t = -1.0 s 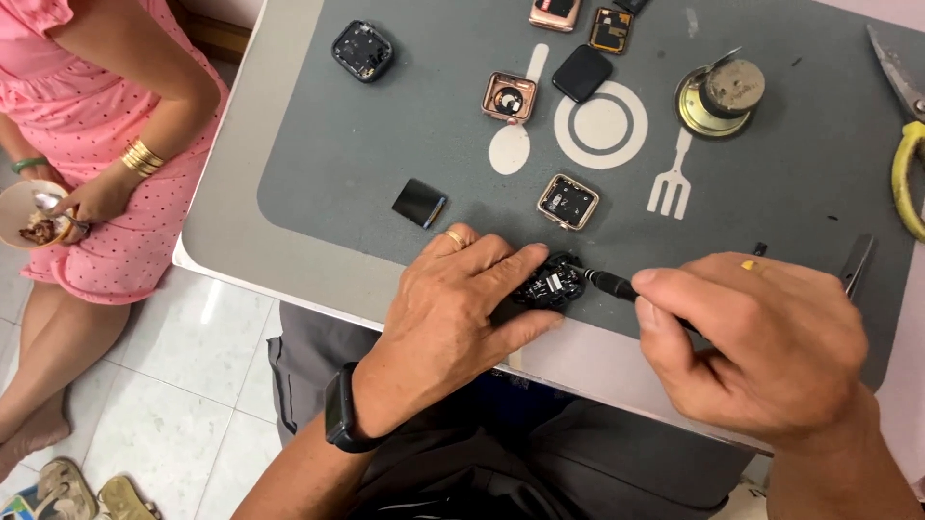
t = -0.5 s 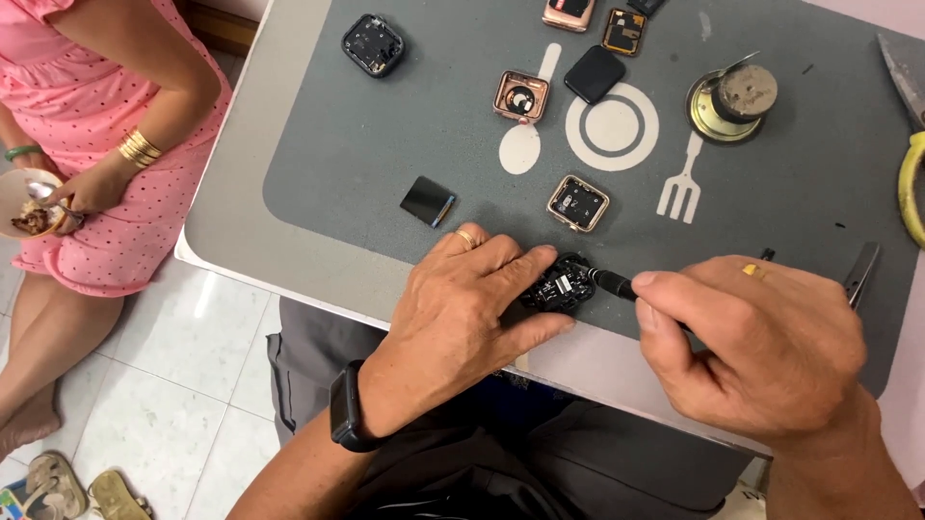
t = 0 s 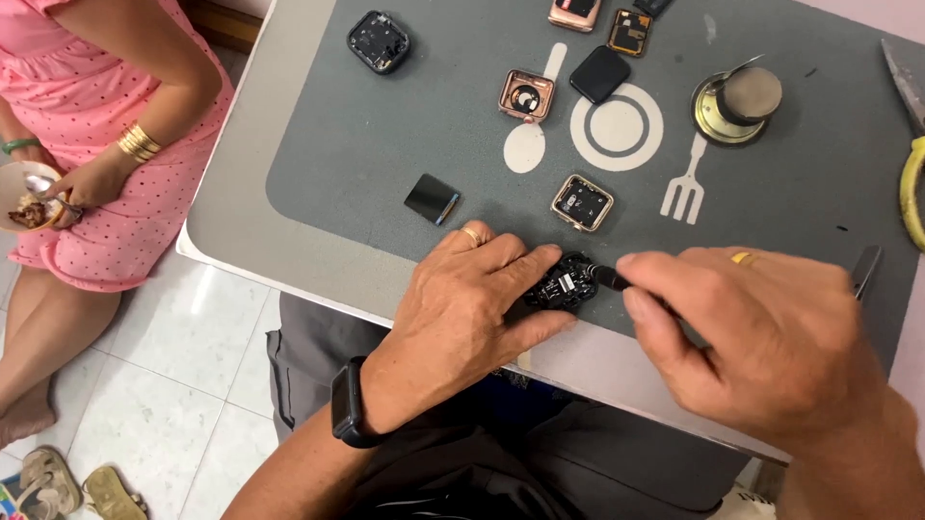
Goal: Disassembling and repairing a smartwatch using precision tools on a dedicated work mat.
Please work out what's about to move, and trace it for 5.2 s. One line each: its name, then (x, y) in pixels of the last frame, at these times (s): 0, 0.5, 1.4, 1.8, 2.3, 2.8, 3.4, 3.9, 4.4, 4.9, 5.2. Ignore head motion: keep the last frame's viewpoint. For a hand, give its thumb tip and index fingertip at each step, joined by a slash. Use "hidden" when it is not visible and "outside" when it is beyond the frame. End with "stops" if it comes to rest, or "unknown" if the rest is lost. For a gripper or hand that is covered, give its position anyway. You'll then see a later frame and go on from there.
black precision screwdriver: (636, 289) (633, 276) (695, 360) (689, 360) (676, 350) (676, 347) (675, 345) (675, 348) (675, 348) (678, 350) (711, 363)
opened black smartwatch body: (562, 283) (561, 281) (554, 295) stops
left hand: (573, 321)/(556, 250) (569, 317)/(554, 249) (546, 312)/(555, 278) (562, 328)/(562, 280) (564, 328)/(562, 280) (563, 328)/(564, 285) (562, 327)/(560, 281) (562, 328)/(561, 281) (563, 329)/(565, 290) (562, 328)/(565, 287) (554, 316)/(577, 301)
right hand: (641, 284)/(635, 268) (613, 268)/(614, 246) (720, 361)/(758, 337) (720, 354)/(746, 331) (710, 341)/(728, 318) (711, 338)/(728, 319) (711, 338)/(727, 322) (710, 339)/(727, 320) (710, 340)/(727, 323) (713, 343)/(732, 326) (744, 354)/(788, 331)

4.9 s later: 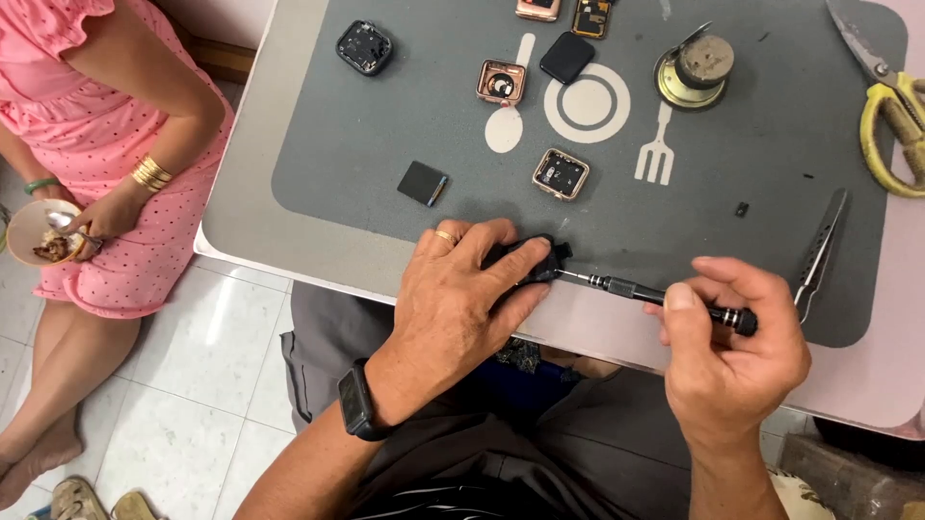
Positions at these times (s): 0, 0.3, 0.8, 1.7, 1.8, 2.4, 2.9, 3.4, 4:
black precision screwdriver: (656, 296) (686, 303) (682, 307) (709, 306) (711, 307) (696, 302) (660, 285) (622, 260) (611, 258)
opened black smartwatch body: (533, 260) (538, 258) (549, 258) (545, 259) (546, 257) (524, 237) stops
left hand: (545, 285)/(544, 245) (537, 274)/(555, 257) (531, 294)/(561, 265) (532, 286)/(557, 266) (535, 283)/(570, 256) (514, 248)/(525, 203) (511, 261)/(530, 202) stops
right hand: (687, 285)/(702, 267) (716, 291)/(751, 263) (708, 299)/(742, 271) (742, 292)/(771, 269) (745, 294)/(774, 271) (720, 285)/(757, 261) (682, 274)/(721, 250) (630, 260)/(669, 242) (621, 258)/(656, 244)

